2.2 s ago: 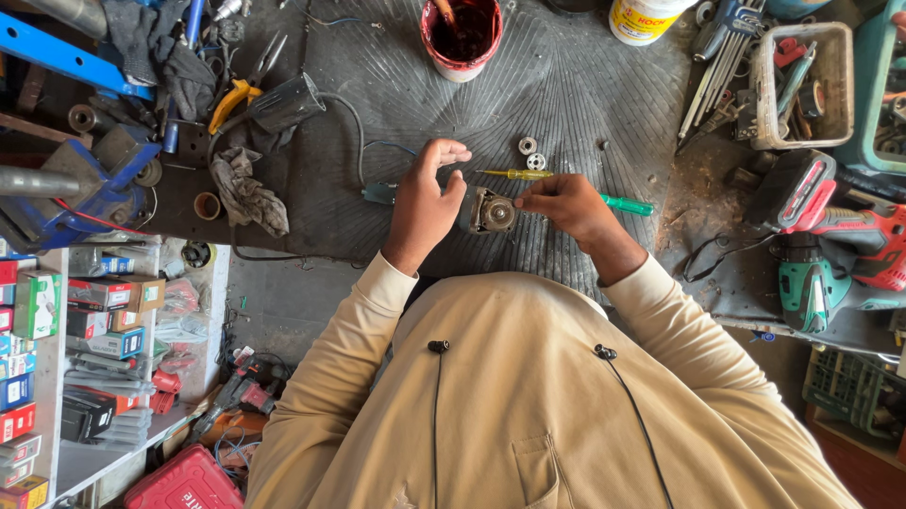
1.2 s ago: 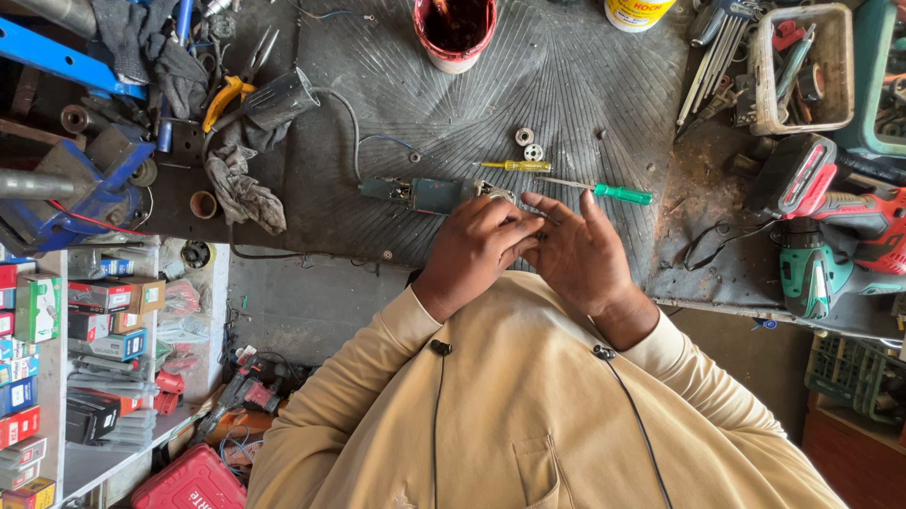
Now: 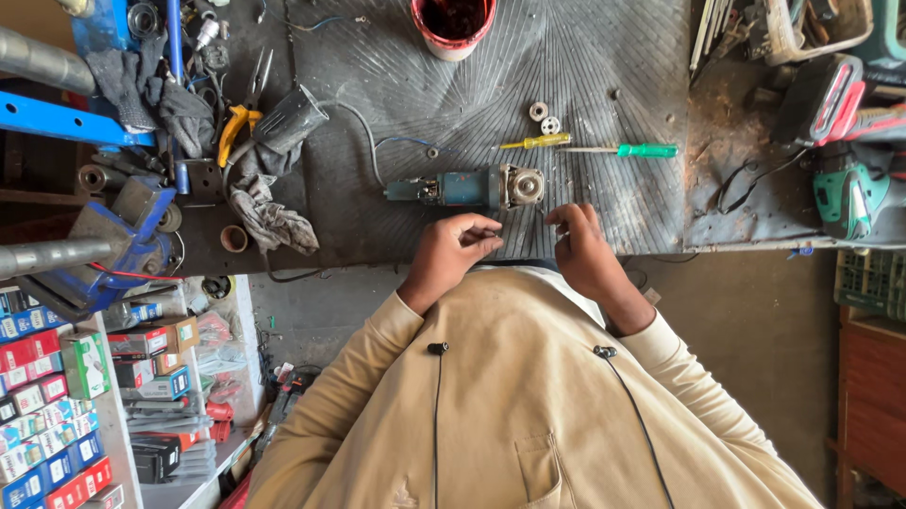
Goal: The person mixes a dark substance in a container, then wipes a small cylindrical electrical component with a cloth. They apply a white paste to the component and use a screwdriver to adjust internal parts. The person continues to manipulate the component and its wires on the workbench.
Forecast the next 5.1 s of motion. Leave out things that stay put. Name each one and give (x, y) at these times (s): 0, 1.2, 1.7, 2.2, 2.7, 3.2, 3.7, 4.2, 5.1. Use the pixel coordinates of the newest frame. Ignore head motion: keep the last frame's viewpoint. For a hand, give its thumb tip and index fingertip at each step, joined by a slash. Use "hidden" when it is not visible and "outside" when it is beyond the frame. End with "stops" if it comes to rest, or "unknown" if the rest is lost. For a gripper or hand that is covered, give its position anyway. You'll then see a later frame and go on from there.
green-handled screwdriver: (624, 150) (629, 151) (517, 113) (514, 126) (517, 131) (515, 142) (515, 155) (528, 157) (525, 146)
left hand: (498, 242)/(496, 229) (503, 141)/(510, 127) (509, 163)/(511, 144) (507, 170)/(502, 157) (508, 172)/(503, 161) (508, 176)/(502, 166) (500, 175)/(504, 158) (560, 166)/(552, 127) (541, 154)/(554, 109)
right hand: (568, 240)/(554, 220) (636, 158)/(638, 140) (519, 129)/(514, 83) (521, 142)/(507, 101) (524, 146)/(512, 108) (523, 156)/(510, 120) (509, 178)/(512, 137) (507, 168)/(520, 141) (513, 166)/(510, 144)

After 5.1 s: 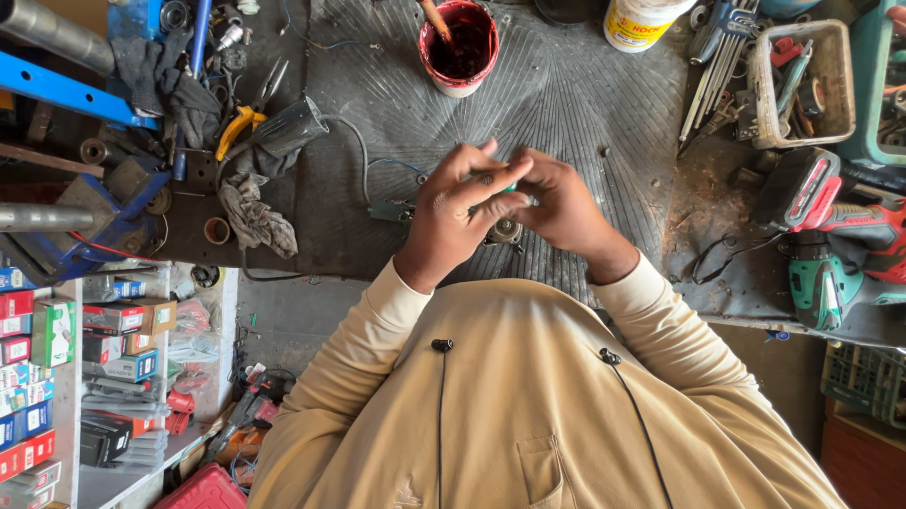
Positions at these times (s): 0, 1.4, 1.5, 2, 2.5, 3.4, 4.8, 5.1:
green-handled screwdriver: (508, 188) (505, 193) (503, 199) (499, 203) (504, 193) (507, 193) (497, 188) (486, 199)
left hand: (521, 198)/(535, 157) (497, 196)/(522, 173) (520, 216)/(533, 180) (527, 209)/(534, 181) (505, 190)/(528, 172) (516, 208)/(526, 178) (501, 182)/(513, 195) (491, 188)/(491, 208)
right hand: (497, 205)/(497, 183) (497, 216)/(495, 189) (495, 219)/(498, 186) (496, 216)/(504, 189) (495, 218)/(494, 184) (504, 211)/(501, 186) (502, 253)/(509, 209) (497, 255)/(505, 207)

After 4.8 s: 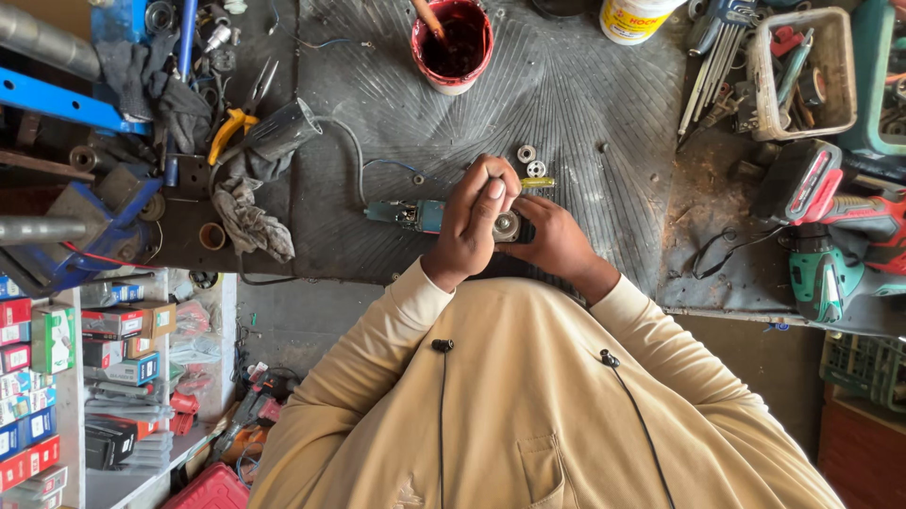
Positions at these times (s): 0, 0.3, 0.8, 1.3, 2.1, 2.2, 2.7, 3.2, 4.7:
green-handled screwdriver: (494, 188) (484, 199) (489, 193) (474, 188) (502, 197) (501, 194) (514, 196) (525, 199) (529, 190)
left hand: (498, 182)/(510, 195) (488, 188)/(489, 208) (492, 195)/(489, 208) (482, 201)/(467, 143) (512, 212)/(506, 170) (523, 203)/(518, 165) (525, 205)/(555, 190) (546, 212)/(562, 177) (531, 203)/(553, 167)
right hand: (501, 250)/(507, 206) (496, 252)/(503, 204) (497, 250)/(502, 204) (526, 222)/(514, 209) (515, 217)/(510, 208) (515, 215)/(511, 207) (528, 206)/(520, 192) (511, 207)/(526, 183) (512, 213)/(509, 190)

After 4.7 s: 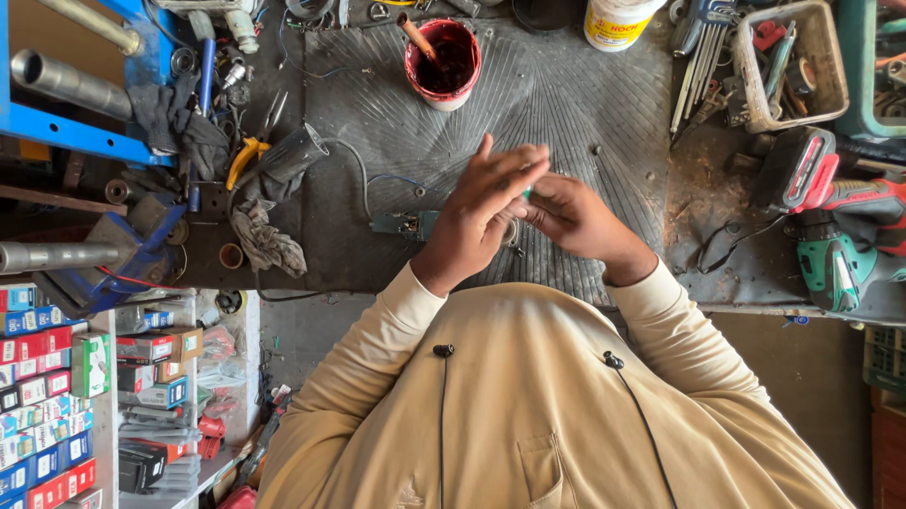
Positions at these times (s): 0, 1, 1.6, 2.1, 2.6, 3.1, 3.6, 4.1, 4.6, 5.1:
green-handled screwdriver: (525, 194) (527, 192) (525, 197) (529, 202) (523, 202) (516, 193) (534, 200) (512, 201) (494, 223) (507, 206)
left hand: (526, 205)/(543, 169) (530, 209)/(545, 173) (524, 197)/(547, 180) (541, 212)/(541, 183) (545, 222)/(557, 192) (525, 210)/(527, 158) (486, 265)/(485, 197) (494, 259)/(483, 203) stops
right hand: (512, 218)/(508, 197) (514, 218)/(505, 190) (516, 221)/(505, 197) (520, 220)/(528, 188) (523, 226)/(524, 202) (553, 202)/(541, 134) (543, 227)/(557, 252) (510, 191)/(522, 222) (500, 224)/(534, 235) (503, 197)/(534, 220)

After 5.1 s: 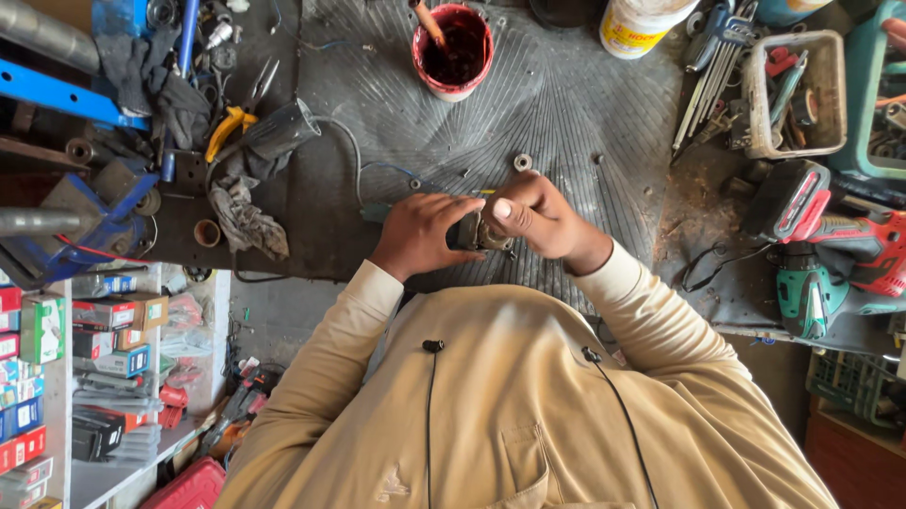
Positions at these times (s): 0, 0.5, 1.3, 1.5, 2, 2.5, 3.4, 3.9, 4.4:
green-handled screwdriver: (505, 211) (525, 196) (553, 225) (581, 252) (588, 261) (578, 254) (582, 261) (502, 235) (521, 247)
small dark screw: hidden hidden (503, 264) (503, 264) (490, 269) (497, 249) (506, 293) hidden hidden
left hand: (483, 258)/(480, 200) (485, 259)/(481, 202) (488, 157)/(476, 149) (482, 150)/(477, 149) (478, 244)/(487, 242) (487, 233)/(494, 232) (519, 289)/(520, 281) (509, 256)/(501, 247) (502, 259)/(488, 251)
right hand: (504, 203)/(530, 226) (528, 186)/(524, 225) (576, 199)/(550, 216) (666, 216)/(615, 255) (696, 235)/(647, 271) (660, 247)/(628, 263) (638, 219)/(603, 251) (519, 225)/(506, 243) (541, 241)/(519, 257)

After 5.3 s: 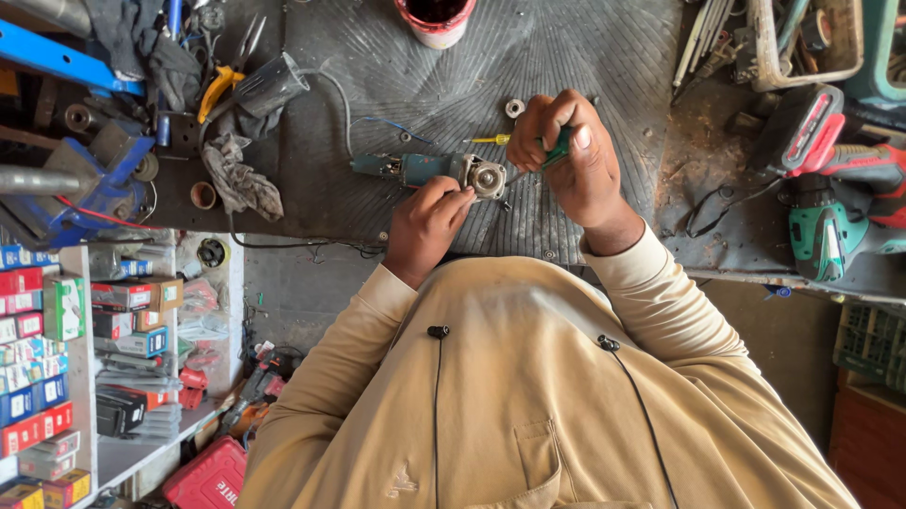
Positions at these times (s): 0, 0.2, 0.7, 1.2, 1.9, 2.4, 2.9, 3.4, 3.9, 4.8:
green-handled screwdriver: (549, 154) (559, 158) (543, 157) (479, 173) (468, 171) (473, 174) (474, 171) (472, 173) (460, 173) (482, 173)
right hand: (585, 133)/(554, 147) (601, 135)/(565, 150) (579, 135)/(544, 149) (488, 155)/(472, 173) (469, 154)/(462, 169) (473, 150)/(464, 168) (477, 149)/(467, 166) (476, 160)/(465, 174) (464, 169)/(456, 184) (494, 154)/(473, 176)

